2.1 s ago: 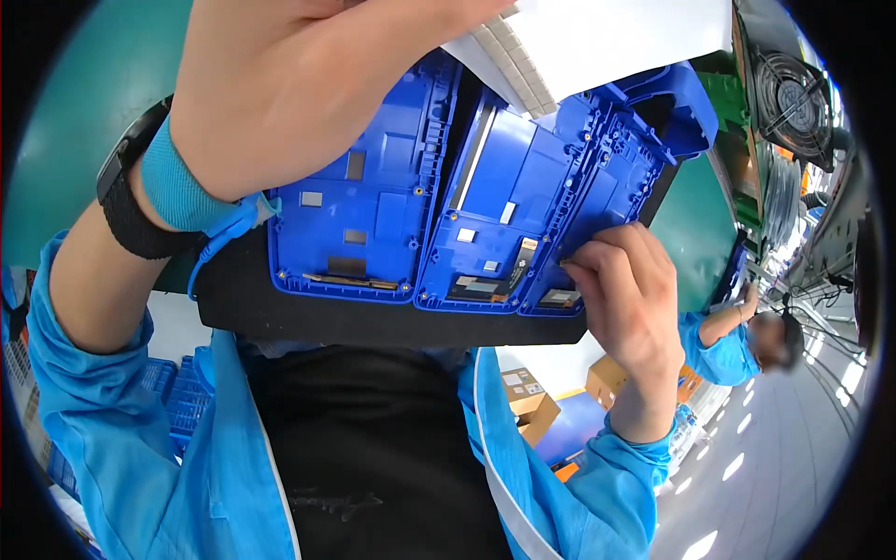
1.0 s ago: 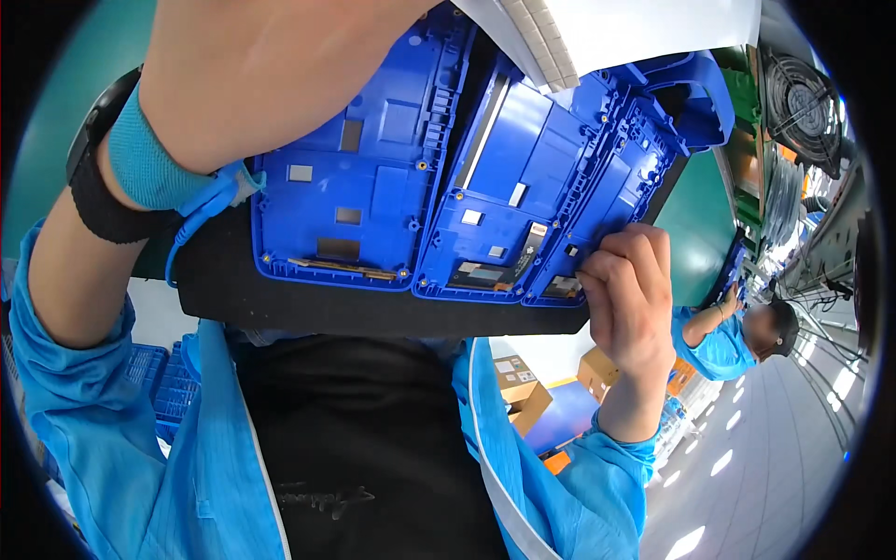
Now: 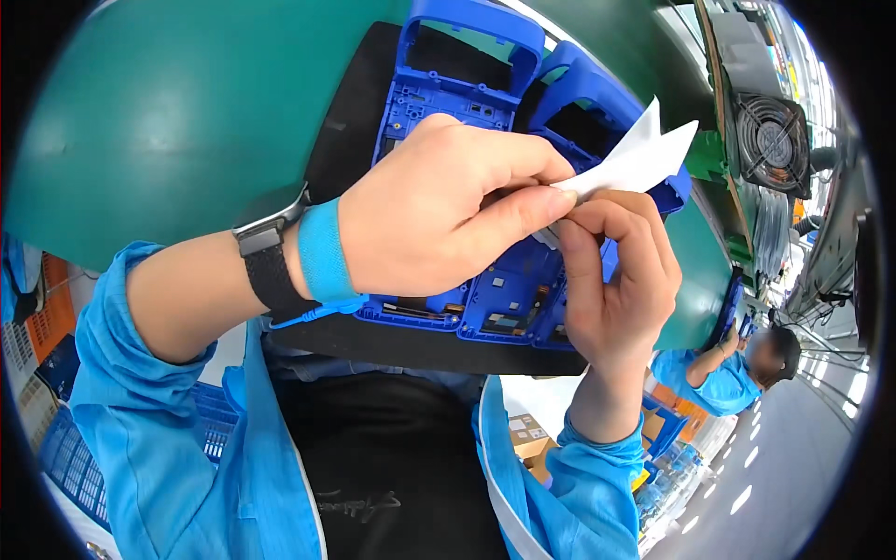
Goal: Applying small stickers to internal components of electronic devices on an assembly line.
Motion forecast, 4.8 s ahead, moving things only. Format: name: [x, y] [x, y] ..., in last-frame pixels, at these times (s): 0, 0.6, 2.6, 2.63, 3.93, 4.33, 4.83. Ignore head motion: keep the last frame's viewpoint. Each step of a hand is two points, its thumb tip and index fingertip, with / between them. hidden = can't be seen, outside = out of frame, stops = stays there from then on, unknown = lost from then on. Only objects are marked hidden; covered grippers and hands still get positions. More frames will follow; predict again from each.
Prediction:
white sticker sheets: [627, 165] [621, 171] [574, 102] [574, 102] [638, 135] [663, 126] outside
left hand: [557, 202]/[565, 189] [564, 198]/[568, 186] [534, 79]/[520, 60] [534, 80]/[520, 61] [537, 214]/[609, 177] [579, 222]/[633, 207] [511, 15]/outside
right hand: [562, 219]/[580, 213] [574, 222]/[584, 222] [535, 305]/[536, 300] [535, 306]/[536, 301] [586, 194]/[589, 194] [608, 212]/[620, 216] [469, 255]/[464, 252]

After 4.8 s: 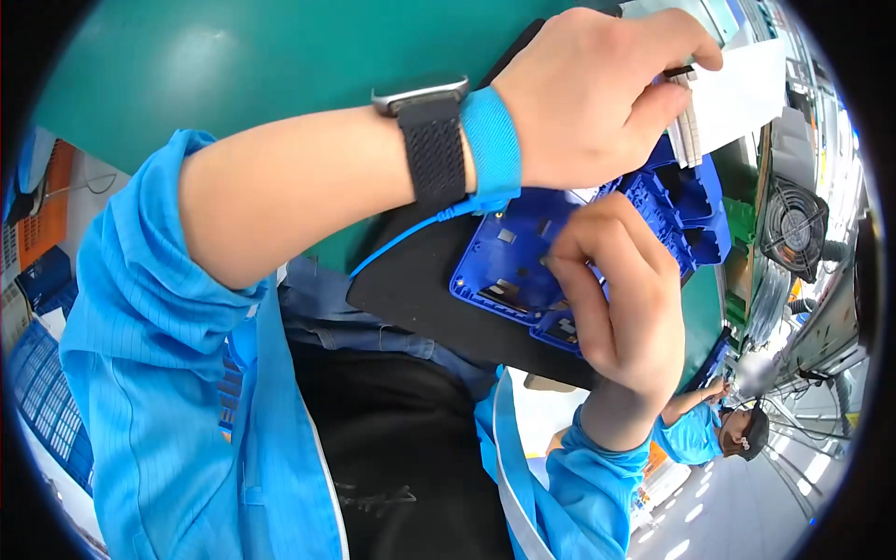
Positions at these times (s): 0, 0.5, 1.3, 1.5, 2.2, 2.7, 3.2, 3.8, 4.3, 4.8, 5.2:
white sticker sheets: [728, 95] [714, 86] [715, 84] [714, 82] [717, 87] [712, 94] [668, 56] [467, 84] [490, 77] [662, 297] [675, 362]
black foam tray with three blue housings: [539, 231] [539, 231] [539, 231] [539, 231] [539, 231] [539, 231] [539, 231] [539, 231] [601, 246] [612, 285] [686, 376]
left hand: [692, 86]/[714, 47] [686, 79]/[703, 51] [686, 67]/[697, 44] [687, 63]/[698, 43] [694, 63]/[703, 42] [695, 69]/[704, 50] [595, 8]/outside [382, 95]/[418, 108] [383, 159]/[435, 75] [619, 355]/[639, 295] [661, 357]/[654, 360]
right hand: [569, 258]/[575, 255] [540, 233]/[537, 227] [543, 230]/[538, 223] [550, 228]/[545, 221] [554, 267]/[553, 259] [558, 268]/[559, 258] [522, 315]/[525, 260] [610, 318]/[677, 285] [611, 334]/[633, 323] [635, 370]/[652, 355] [618, 377]/[637, 370]

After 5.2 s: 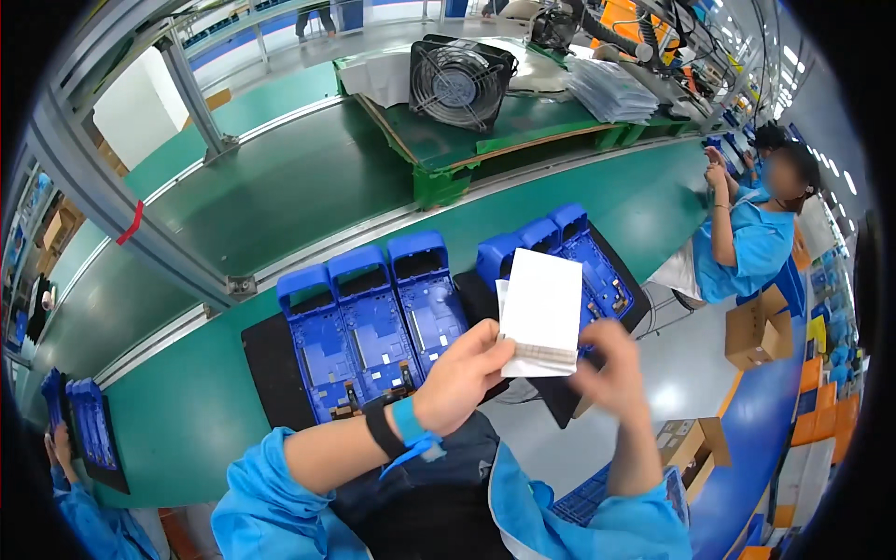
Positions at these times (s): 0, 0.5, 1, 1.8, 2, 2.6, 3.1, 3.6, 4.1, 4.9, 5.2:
white sticker sheets: [540, 312] [424, 285] [349, 303] [356, 314] [358, 325] [330, 317] [331, 321] [331, 326] [340, 323] [323, 325] [324, 329]
black foam tray with three blue housings: [588, 287] [618, 231] [603, 218] stops
left hand: [511, 338]/[525, 338] [392, 329]/[391, 328] [318, 350]/[317, 338] [352, 379]/[338, 357] [335, 366]/[324, 348] [335, 365]/[313, 337] [334, 370]/[320, 352] [337, 376]/[317, 340] [344, 381]/[322, 347] [330, 366]/[314, 349] [326, 373]/[312, 359]
right hand: [573, 357]/[579, 331] [652, 314]/[653, 305] [635, 259]/[638, 252] [349, 367]/[345, 364] [361, 375]/[362, 372] [470, 345]/[462, 344] [468, 345]/[460, 343] [470, 344]/[462, 340] [378, 378]/[372, 370] [473, 339]/[464, 338] [485, 352]/[474, 350]

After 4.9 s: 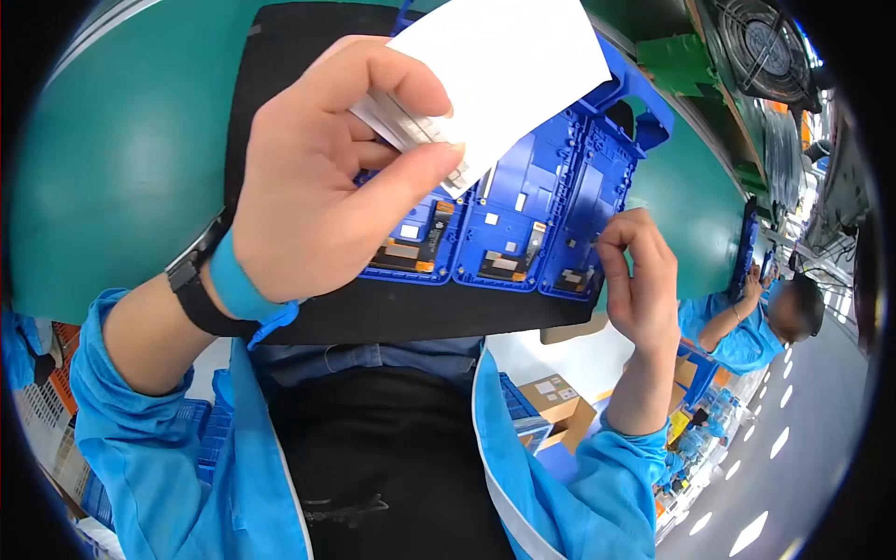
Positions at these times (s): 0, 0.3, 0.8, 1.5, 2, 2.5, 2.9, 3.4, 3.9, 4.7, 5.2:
white sticker sheets: [490, 81] [490, 90] [494, 104] [490, 101] [528, 94] [523, 85] [522, 99] [469, 34] [458, 52] [446, 62] [434, 70]
left hand: [436, 159]/[434, 110] [417, 168]/[415, 125] [415, 172]/[411, 127] [413, 175]/[420, 134] [446, 190]/[457, 159] [442, 182]/[455, 162] [454, 181]/[468, 137] [423, 111]/[412, 63] [436, 108]/[417, 69] [415, 111]/[396, 79] [413, 116]/[395, 85]
right hand: [602, 243]/[605, 240] [594, 262]/[595, 255] [590, 272]/[589, 263] [603, 263]/[605, 251] [495, 212]/[510, 199] [486, 189]/[492, 186] [492, 203]/[495, 208] [549, 218]/[546, 217] [527, 219]/[524, 213] [544, 236]/[543, 232] [532, 247]/[530, 243]

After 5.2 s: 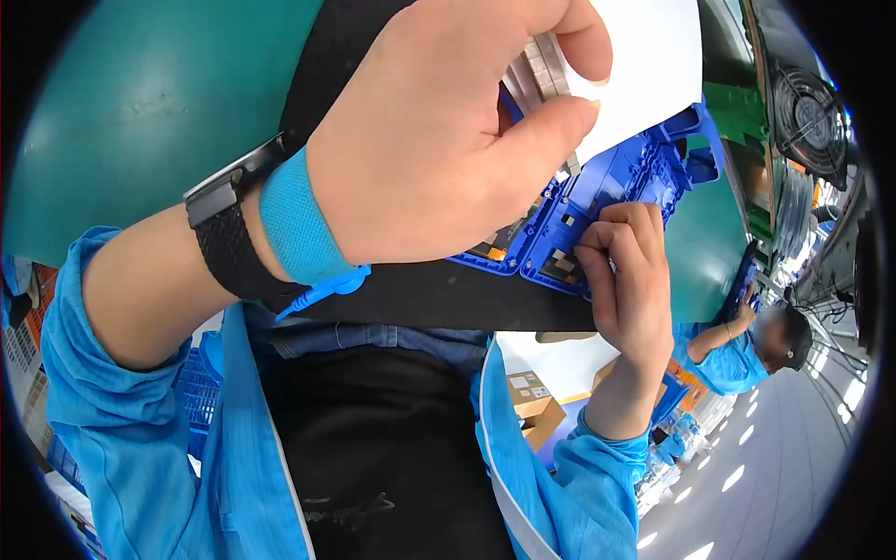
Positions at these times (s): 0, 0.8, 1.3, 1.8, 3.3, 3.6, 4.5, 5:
white sticker sheets: [630, 70] [657, 99] [652, 92] [648, 53] outside outside outside outside
left hand: [586, 100]/[585, 64] [583, 142]/[608, 119] [571, 154]/[612, 129] [559, 93]/[590, 48] outside outside outside outside
right hand: [588, 248]/[592, 245] [621, 210]/[640, 208] [585, 179]/[601, 177] [615, 194]/[622, 195] [466, 179]/[464, 161] [446, 182]/[443, 164] [536, 211]/[534, 198] [551, 211]/[549, 200]

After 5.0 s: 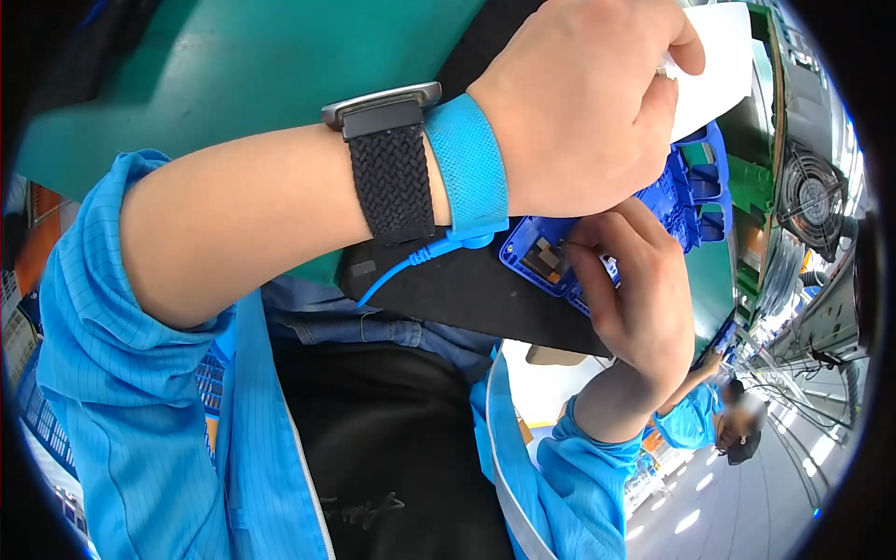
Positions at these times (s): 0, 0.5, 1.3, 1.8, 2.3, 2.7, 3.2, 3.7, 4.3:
white sticker sheets: [711, 70] [710, 67] [706, 65] [707, 64] [714, 38] outside outside outside outside
left hand: [643, 63]/[656, 39] [652, 69]/[663, 48] [638, 63]/[649, 36] [635, 59]/[646, 32] [656, 39]/[682, 20] [544, 56]/outside [518, 13]/outside [542, 41]/outside [592, 86]/outside
right hand: [579, 252]/[581, 243] [571, 252]/[579, 246] [562, 215]/[566, 204] [567, 212]/[567, 190] [632, 229]/[641, 220] [655, 309]/[665, 308] [559, 206]/[565, 202] [555, 209]/[560, 206] [565, 202]/[570, 201]

